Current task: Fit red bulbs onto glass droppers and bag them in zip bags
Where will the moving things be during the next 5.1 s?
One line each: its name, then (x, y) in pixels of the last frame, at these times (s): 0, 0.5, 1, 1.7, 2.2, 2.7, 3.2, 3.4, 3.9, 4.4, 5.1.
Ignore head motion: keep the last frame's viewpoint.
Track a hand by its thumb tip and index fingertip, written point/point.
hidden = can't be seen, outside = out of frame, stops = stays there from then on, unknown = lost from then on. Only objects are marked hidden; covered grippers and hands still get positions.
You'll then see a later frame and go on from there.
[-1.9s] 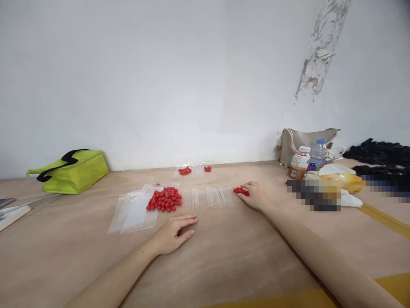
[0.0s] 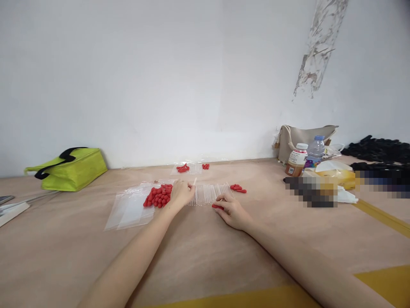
red rubber bulb: (217, 206) (213, 198) (210, 204) (208, 208) (208, 209) (209, 210) (209, 212) (208, 213) (212, 210) (211, 199) (226, 178)
glass dropper tube: (194, 184) (194, 205) (196, 208) (197, 209) (199, 211) (199, 212) (200, 213) (200, 214) (200, 212) (200, 209) (229, 190)
left hand: (194, 187)/(192, 192) (191, 210)/(197, 205) (195, 210)/(198, 210) (196, 212)/(200, 210) (197, 214)/(202, 211) (198, 215)/(202, 212) (199, 215)/(203, 215) (200, 215)/(204, 214) (196, 214)/(197, 214) (198, 216)/(199, 217) (197, 216)/(200, 218)
right hand: (218, 209)/(211, 207) (214, 200)/(209, 198) (210, 207)/(205, 207) (207, 211)/(203, 209) (209, 212)/(204, 212) (208, 214)/(203, 213) (206, 216)/(201, 213) (205, 216)/(199, 213) (209, 215)/(209, 215) (204, 208)/(205, 205) (226, 183)/(228, 177)

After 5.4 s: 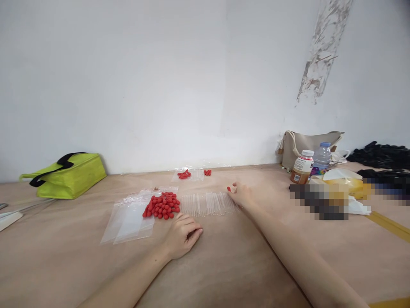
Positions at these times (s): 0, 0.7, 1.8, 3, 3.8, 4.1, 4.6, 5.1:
red rubber bulb: hidden (241, 196) (253, 186) (213, 222) (213, 227) (212, 228) (212, 229) (216, 206)
glass dropper tube: hidden hidden (203, 192) (201, 223) (202, 227) (202, 228) (203, 229) (205, 219)
left hand: (201, 229)/(203, 232) (200, 228)/(196, 233) (200, 194)/(198, 196) (196, 224)/(202, 222) (199, 228)/(205, 226) (200, 229)/(205, 228) (202, 229)/(207, 229) (201, 227)/(203, 229)
right hand: (229, 190)/(232, 185) (240, 196)/(238, 194) (249, 187)/(248, 188) (210, 226)/(206, 222) (210, 230)/(208, 231) (209, 231)/(208, 230) (209, 230)/(204, 229) (209, 213)/(211, 210)

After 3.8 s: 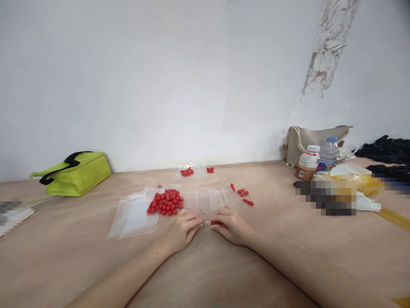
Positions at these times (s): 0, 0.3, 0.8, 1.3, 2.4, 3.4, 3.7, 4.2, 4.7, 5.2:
red rubber bulb: (216, 222) (213, 223) (214, 224) (220, 200) (236, 184) (236, 188) stops
glass dropper tube: (205, 222) (204, 223) (206, 225) (207, 214) (241, 198) (240, 202) stops
glass dropper tube: hidden hidden hidden hidden hidden hidden hidden (238, 196) (216, 199) (187, 202)
left hand: (202, 224)/(208, 222) (203, 225)/(209, 224) (205, 225)/(210, 225) (204, 223)/(206, 225) (204, 225)/(206, 229) (204, 225)/(206, 229) (204, 225)/(206, 229) (204, 226)/(206, 229) (204, 225)/(207, 228) (191, 202)/(198, 203)
right hand: (213, 226)/(211, 227) (212, 227)/(211, 226) (212, 226)/(208, 225) (211, 209)/(214, 206) (241, 186)/(241, 188) (243, 195)/(245, 197) (240, 199)/(243, 203) (238, 194)/(241, 198) unknown

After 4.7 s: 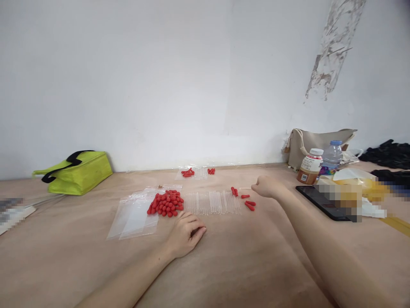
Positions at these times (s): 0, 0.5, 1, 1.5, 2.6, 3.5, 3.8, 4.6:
red rubber bulb: (245, 196) (245, 196) (246, 196) (223, 192) (213, 215) (216, 222) (215, 224) (226, 193)
glass dropper tube: (217, 201) (187, 204) (197, 213) (198, 214) (199, 215) (205, 222) (206, 225) (216, 208)
left hand: (204, 227)/(207, 230) (192, 204)/(199, 205) (194, 218)/(201, 213) (195, 219)/(199, 216) (196, 219)/(201, 216) (200, 227)/(207, 223) (202, 227)/(209, 224) (201, 222)/(204, 210)

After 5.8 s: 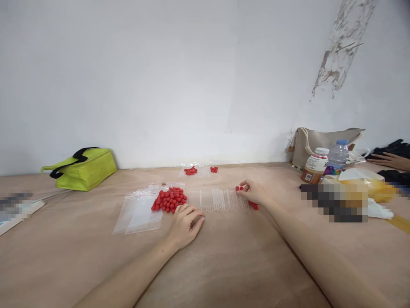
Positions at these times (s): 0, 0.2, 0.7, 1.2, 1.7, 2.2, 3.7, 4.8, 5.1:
red rubber bulb: (255, 202) (255, 202) (255, 202) (246, 184) (215, 215) (214, 216) (219, 216) (241, 188) (240, 188)
glass dropper tube: hidden hidden (200, 201) (200, 206) (201, 213) (203, 217) (208, 217) (246, 200) (246, 200)
left hand: (202, 218)/(205, 217) (198, 214)/(198, 215) (201, 196)/(197, 198) unknown
right hand: (241, 192)/(242, 187) (249, 192)/(253, 193) (252, 202)/(259, 204) (244, 187)/(243, 185) (217, 219)/(212, 218) (215, 221)/(210, 218) (216, 220)/(213, 219) (243, 187)/(248, 184) (243, 191)/(246, 192)

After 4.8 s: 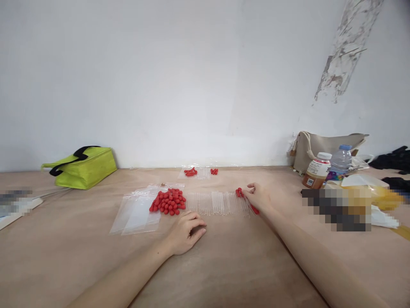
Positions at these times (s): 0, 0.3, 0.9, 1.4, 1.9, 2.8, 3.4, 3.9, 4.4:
red rubber bulb: (241, 191) (240, 190) (228, 200) stops
red rubber bulb: (255, 210) (255, 210) (255, 210) (255, 210) (255, 210) (252, 194) (215, 215) (216, 216) (217, 221)
glass dropper tube: hidden hidden (233, 204) (214, 206) (188, 203) (201, 212) (203, 216) (204, 217) (207, 221)
left hand: (203, 229)/(208, 227) (203, 229)/(208, 227) (204, 229)/(208, 227) (202, 216)/(207, 214) (188, 204)/(193, 204) (197, 217)/(203, 212) (199, 219)/(202, 218) (200, 221)/(204, 218) (200, 224)/(209, 219)
right hand: (243, 190)/(248, 187) (242, 194)/(246, 195) (237, 200)/(240, 202) (223, 203)/(224, 209) (237, 197)/(242, 200) (251, 197)/(254, 199) (216, 219)/(213, 219) (216, 219)/(212, 217) (216, 222)/(210, 222)

